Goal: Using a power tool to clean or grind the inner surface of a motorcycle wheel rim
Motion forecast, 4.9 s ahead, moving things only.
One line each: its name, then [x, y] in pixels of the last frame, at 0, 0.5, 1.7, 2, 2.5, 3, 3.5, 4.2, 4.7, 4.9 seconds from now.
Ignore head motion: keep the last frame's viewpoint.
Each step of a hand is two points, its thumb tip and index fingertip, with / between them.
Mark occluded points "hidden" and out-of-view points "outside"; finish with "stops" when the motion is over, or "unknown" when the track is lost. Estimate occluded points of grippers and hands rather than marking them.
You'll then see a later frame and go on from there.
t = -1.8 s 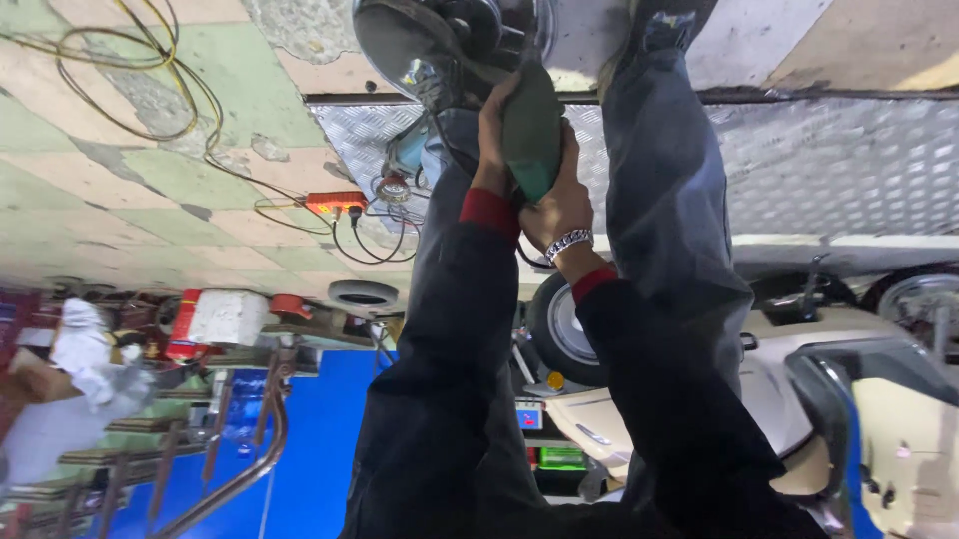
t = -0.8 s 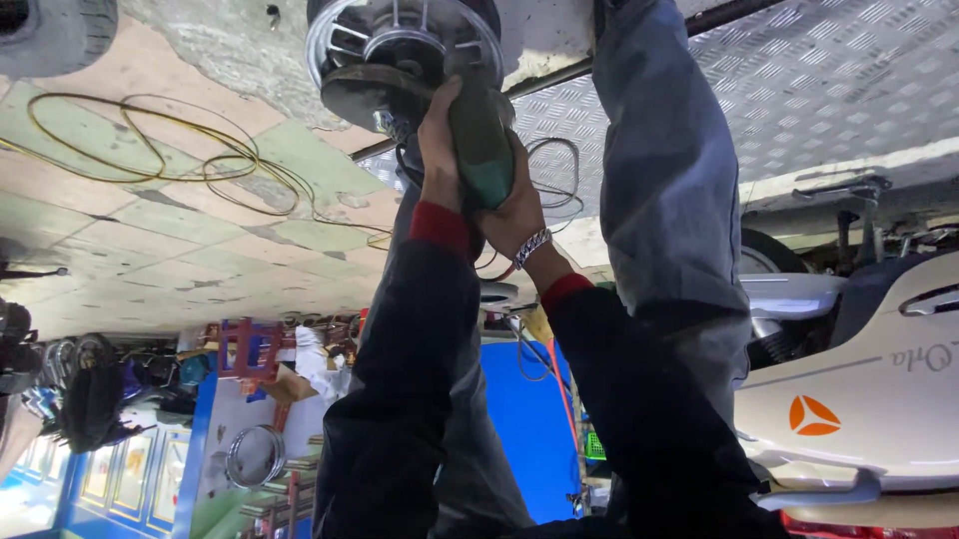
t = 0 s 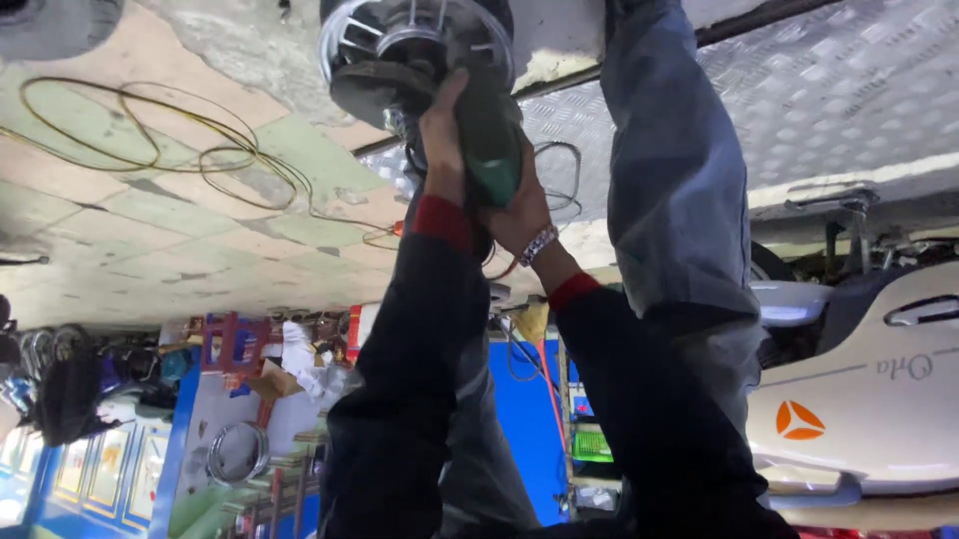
green electric drill: [490, 135] [496, 131] [531, 198] [535, 208] [514, 244] [512, 253] [459, 215] [427, 123] [411, 128] [456, 103]
left hand: [464, 73]/[472, 74] [471, 92]/[481, 72] [474, 156]/[514, 146] [461, 181]/[513, 159] [434, 225]/[496, 185] [436, 231]/[494, 195] [381, 198]/[439, 145] [381, 76]/[409, 41] [358, 88]/[392, 77] [446, 64]/[436, 31]
right hand: [476, 205]/[516, 125] [483, 206]/[518, 122] [554, 277]/[556, 192] [569, 267]/[554, 215] [551, 316]/[532, 246] [551, 332]/[536, 261] [508, 290]/[467, 197] [464, 191]/[409, 109] [460, 192]/[415, 101] [476, 191]/[440, 92]

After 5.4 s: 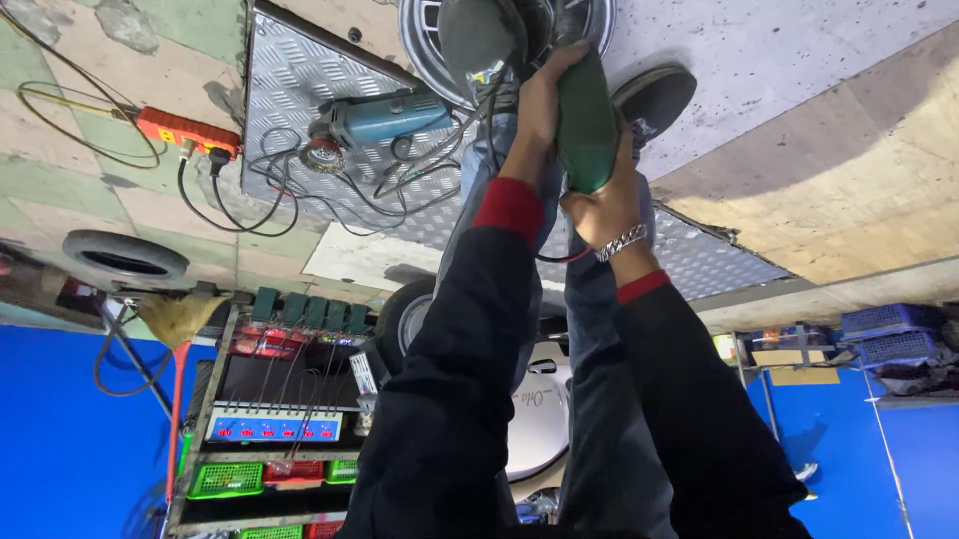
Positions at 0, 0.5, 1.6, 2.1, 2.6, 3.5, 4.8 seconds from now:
green electric drill: [584, 120] [583, 102] [598, 99] [598, 93] [596, 95] [584, 115] [595, 107]
left hand: [570, 65]/[586, 43] [571, 27]/[576, 23] [591, 25]/[603, 13] [580, 23]/[598, 8] [584, 21]/[601, 5] [562, 54]/[580, 37] [574, 54]/[590, 30]
right hand: [575, 199]/[613, 117] [572, 189]/[606, 103] [586, 180]/[633, 102] [589, 174]/[631, 90] [589, 176]/[635, 91] [578, 192]/[619, 107] [576, 189]/[621, 105]

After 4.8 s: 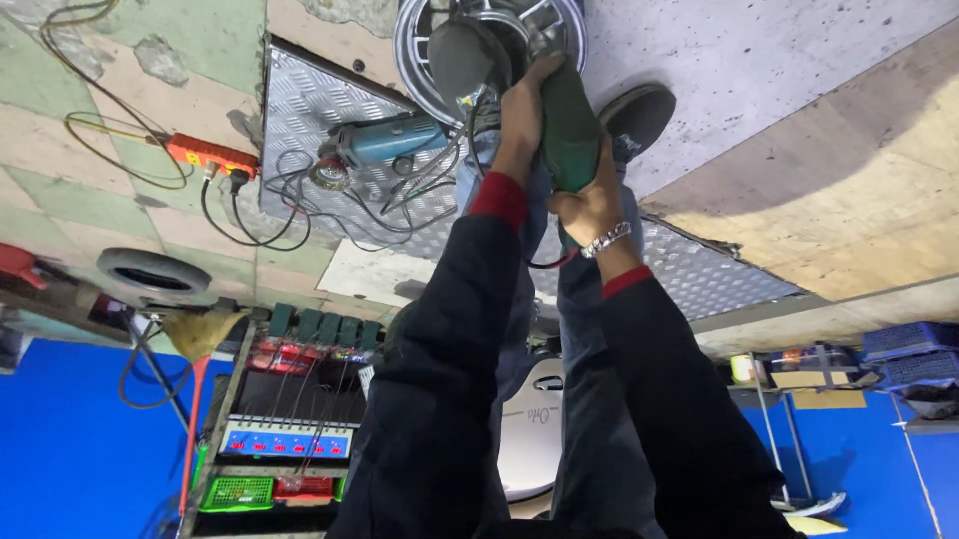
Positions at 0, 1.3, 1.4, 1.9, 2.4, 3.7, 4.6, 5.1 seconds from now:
green electric drill: [569, 126] [569, 127] [572, 128] [564, 159] [585, 189] [565, 164] stops
left hand: [550, 79]/[564, 57] [553, 67]/[566, 52] [570, 60]/[574, 64] [534, 112]/[550, 100] [591, 131]/[584, 118] [554, 112]/[563, 103] [553, 97]/[551, 95] [549, 121]/[563, 100]
right hand: [554, 200]/[590, 122] [560, 197]/[597, 127] [561, 200]/[611, 134] [572, 239]/[601, 156] [563, 246]/[616, 178] [556, 231]/[592, 156] [541, 224]/[574, 154] [544, 230]/[577, 157]

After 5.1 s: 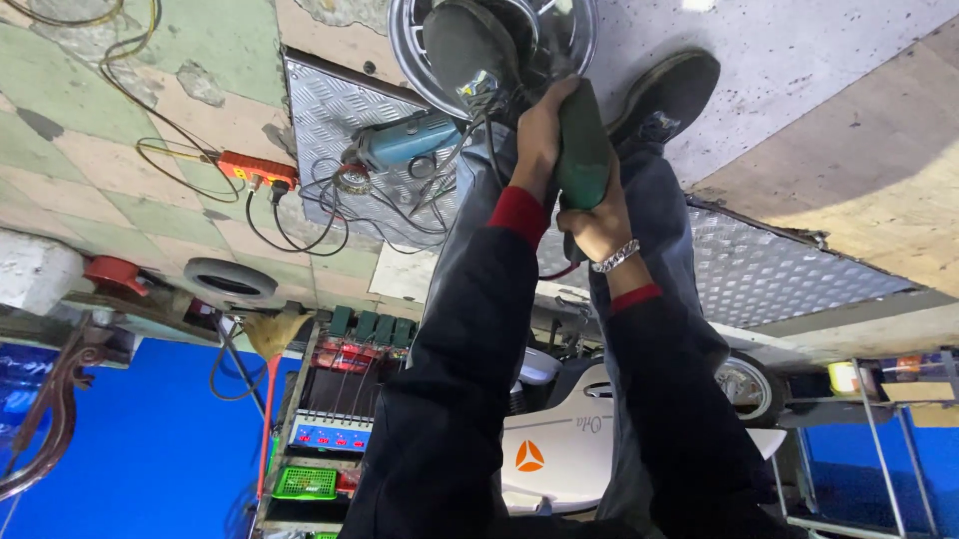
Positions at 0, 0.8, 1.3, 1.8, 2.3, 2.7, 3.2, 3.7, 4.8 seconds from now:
green electric drill: [581, 144] [574, 140] [573, 139] [586, 125] [593, 121] [587, 126] [582, 119] [585, 143] [555, 148]
left hand: [566, 103]/[581, 78] [559, 99]/[569, 73] [556, 86]/[568, 71] [576, 53]/[587, 58] [594, 45]/[598, 57] [583, 53]/[574, 59] [580, 49]/[585, 42] [568, 94]/[582, 77] [547, 90]/[559, 87]
right hand: [558, 223]/[594, 140] [555, 221]/[589, 132] [559, 218]/[599, 130] [563, 200]/[608, 119] [566, 201]/[612, 120] [557, 206]/[593, 129] [572, 197]/[618, 110] [573, 213]/[616, 135] [558, 227]/[604, 138]

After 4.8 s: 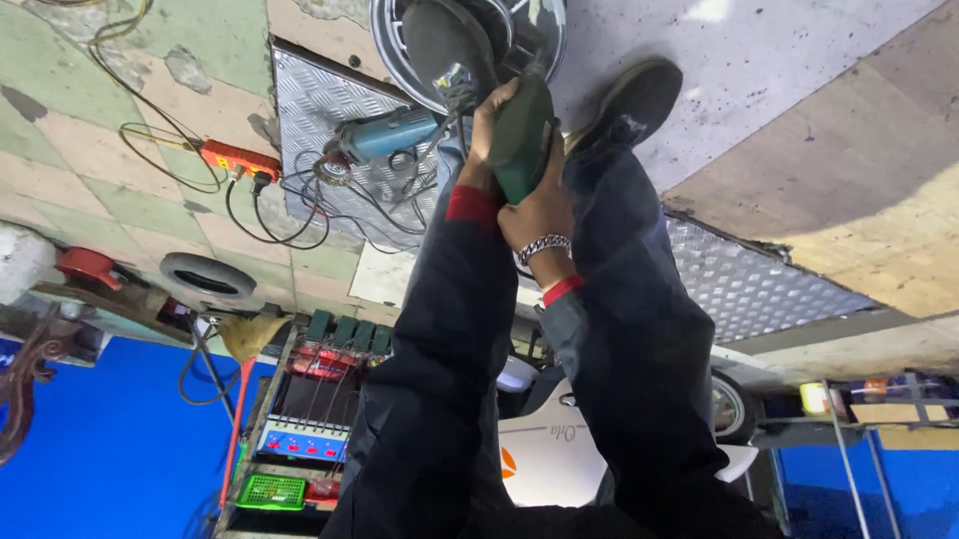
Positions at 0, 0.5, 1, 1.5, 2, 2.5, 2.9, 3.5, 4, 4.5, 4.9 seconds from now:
green electric drill: [521, 139] [518, 134] [549, 144] [571, 248] [656, 162] [667, 63] [677, 51] [566, 270] stops
silver motorcycle wheel rim: [468, 30] [468, 30] [468, 30] [468, 30] [468, 30] [487, 25] [488, 33] [519, 86] [500, 96] [507, 101] [520, 99]
left hand: [516, 86]/[527, 84] [510, 101]/[515, 78] [530, 96]/[543, 85] [534, 167]/[523, 166] [494, 140]/[484, 131] [430, 79]/[409, 72] [432, 96]/[429, 80] [466, 163]/[454, 155] [469, 148]/[459, 149] [472, 151]/[462, 142] [469, 160]/[456, 154]
right hand: [518, 209]/[562, 125] [515, 205]/[563, 125] [539, 211]/[578, 141] [576, 284]/[589, 247] [710, 210]/[689, 196] [712, 103]/[703, 78] [713, 71]/[702, 72] [626, 167]/[623, 103] [611, 194]/[614, 132] [611, 204]/[612, 146] [619, 189]/[617, 127]

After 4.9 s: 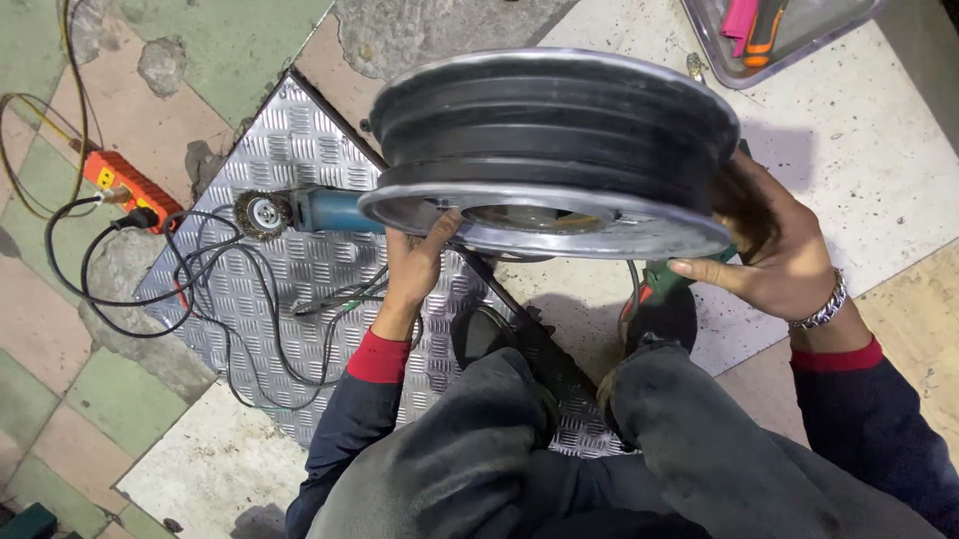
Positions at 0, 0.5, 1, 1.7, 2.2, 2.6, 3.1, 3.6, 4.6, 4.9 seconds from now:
silver motorcycle wheel rim: [551, 154] [573, 152] [565, 157] [578, 155] [571, 167] [534, 169] [529, 174] [524, 182] [533, 162] [523, 152]
left hand: [455, 212]/[439, 202] [461, 215]/[449, 201] [459, 219]/[456, 217] [468, 234]/[457, 221] [467, 227]/[449, 227] [461, 231]/[450, 235] [460, 230]/[447, 218] [479, 234]/[476, 220] [490, 229]/[481, 223] [498, 230]/[502, 232]
right hand: [683, 275]/[720, 144] [681, 268]/[727, 161] [684, 281]/[704, 170] [696, 269]/[701, 173] [680, 274]/[705, 169] [662, 274]/[690, 152] [652, 275]/[680, 148] [632, 264]/[641, 158] [623, 145]/[610, 85] [592, 98]/[566, 58]

